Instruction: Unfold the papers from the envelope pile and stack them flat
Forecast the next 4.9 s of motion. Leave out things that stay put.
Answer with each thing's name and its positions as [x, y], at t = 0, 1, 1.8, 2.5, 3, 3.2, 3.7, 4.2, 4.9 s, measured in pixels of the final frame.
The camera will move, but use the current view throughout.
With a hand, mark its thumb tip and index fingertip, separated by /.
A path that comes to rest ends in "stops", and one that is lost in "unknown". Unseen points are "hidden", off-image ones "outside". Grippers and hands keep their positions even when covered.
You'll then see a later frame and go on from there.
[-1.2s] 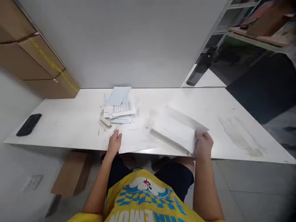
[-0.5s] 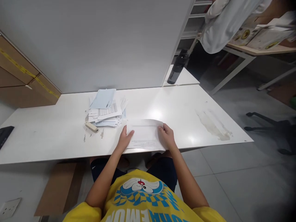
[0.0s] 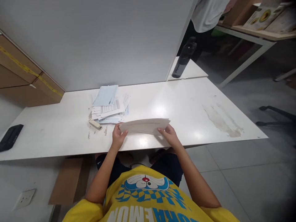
cream stapler: [95, 124] hidden hidden [100, 135] stops
white sheets with printed text: [144, 126] [129, 150] [127, 143] hidden hidden hidden [184, 101] stops
light blue sheets with red stamp: [106, 96] [106, 96] [106, 96] [106, 96] [107, 97] [110, 97] [127, 134] [142, 135] [141, 130]
left hand: [127, 129]/[123, 123] [99, 124]/[100, 120] [103, 135]/[108, 129] [98, 135]/[101, 127] [111, 109]/[108, 101] [107, 111]/[110, 109] [123, 151]/[130, 148] [122, 146]/[128, 141] [110, 116]/[113, 112]
right hand: [159, 127]/[157, 123] [142, 141]/[139, 140] [135, 138]/[132, 138] unknown

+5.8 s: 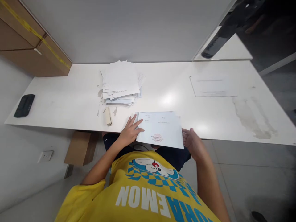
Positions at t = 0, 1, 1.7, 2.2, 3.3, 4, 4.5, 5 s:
cream stapler: [108, 117] [108, 117] [108, 117] hidden [107, 119] [108, 121] [110, 122] [107, 117]
light blue sheets with red stamp: [160, 129] [161, 116] [131, 139] [132, 135] hidden [210, 87] stops
blank white sheets: [120, 77] [120, 77] [120, 77] [120, 77] [120, 77] [120, 77] [122, 84] [148, 106]
left hand: [139, 131]/[145, 133] [135, 119]/[136, 113] [96, 125]/[100, 121] [113, 112]/[115, 108] [99, 112]/[104, 108] [106, 112]/[109, 109] [107, 114]/[109, 110] [119, 128]/[122, 125]
right hand: [185, 129]/[176, 130] [175, 120]/[175, 114] [144, 135]/[143, 132] [144, 132]/[143, 130] unknown

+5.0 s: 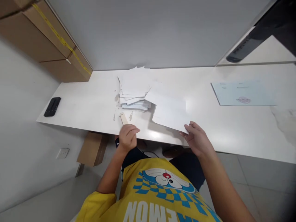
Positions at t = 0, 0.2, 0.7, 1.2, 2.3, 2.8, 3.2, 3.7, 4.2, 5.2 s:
cream stapler: [123, 119] [123, 119] [123, 119] [123, 119] [123, 119] [123, 119] [125, 120] [126, 123] [127, 124] [129, 119]
blank white sheets: [170, 112] [165, 126] [186, 138] [208, 122] [187, 129] [185, 132] [145, 143] [150, 135] [147, 134] [206, 112]
left hand: [136, 131]/[139, 129] [147, 123]/[156, 122] [150, 92]/[148, 95] [151, 103]/[140, 85] [161, 127]/[158, 122] [160, 126]/[159, 126] [124, 117]/[123, 110] [125, 115]/[127, 110] [126, 115]/[129, 112] [122, 112]/[124, 109]
right hand: [183, 127]/[186, 127] [179, 145]/[179, 145] [205, 152]/[204, 150] [234, 140]/[218, 132] [198, 133]/[198, 129] [200, 134]/[195, 133] [163, 139]/[160, 139] [165, 134]/[162, 132] [162, 133]/[160, 130] unknown

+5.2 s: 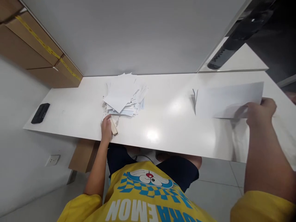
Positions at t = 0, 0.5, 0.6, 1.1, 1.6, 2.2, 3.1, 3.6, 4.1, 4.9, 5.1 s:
blank white sheets: [185, 118] [220, 103] stops
blank white sheets: [119, 96] [119, 94] [120, 91] [151, 123] [133, 127] [156, 138] [158, 144] [157, 141] [150, 142] [150, 142] [149, 139]
left hand: [108, 119]/[111, 115] [117, 111]/[118, 102] [121, 110]/[121, 102] [131, 125]/[136, 125] [130, 98]/[131, 93] [116, 105]/[121, 103] [138, 151]/[150, 145] [142, 144]/[149, 140] [136, 137]/[137, 133] [131, 143]/[128, 138] [131, 143]/[131, 139]

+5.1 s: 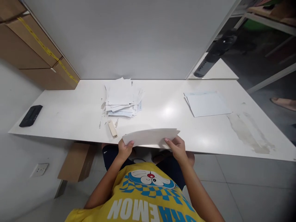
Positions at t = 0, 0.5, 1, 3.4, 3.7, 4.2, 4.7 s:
blank white sheets: [150, 138] [137, 143] [134, 143] [206, 106] stops
white printed form sheets: [119, 92] [119, 92] [119, 92] [119, 92] [118, 93] [135, 98] [178, 134]
left hand: [132, 143]/[131, 140] [108, 142]/[110, 140] [115, 133]/[116, 125] [117, 134]/[113, 123] [118, 135]/[112, 124] [118, 133]/[113, 122] [122, 106]/[126, 109]
right hand: [166, 141]/[164, 138] [154, 142]/[154, 145] [149, 139]/[150, 142] unknown

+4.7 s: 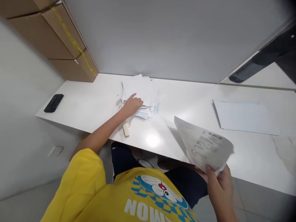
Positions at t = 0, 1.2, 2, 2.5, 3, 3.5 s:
white printed form sheets: [203, 145] [196, 146] [185, 144] [196, 155] [148, 148] [151, 143]
left hand: [138, 102]/[142, 106] [161, 126]/[159, 127] [156, 140]/[153, 133] [155, 153]/[159, 152] [126, 146]/[123, 137] [126, 144]/[126, 138]
right hand: [210, 166]/[216, 158] [205, 158]/[198, 153] [197, 155]/[202, 147] [202, 156]/[199, 155] [166, 150]/[166, 151] [169, 145]/[171, 145]

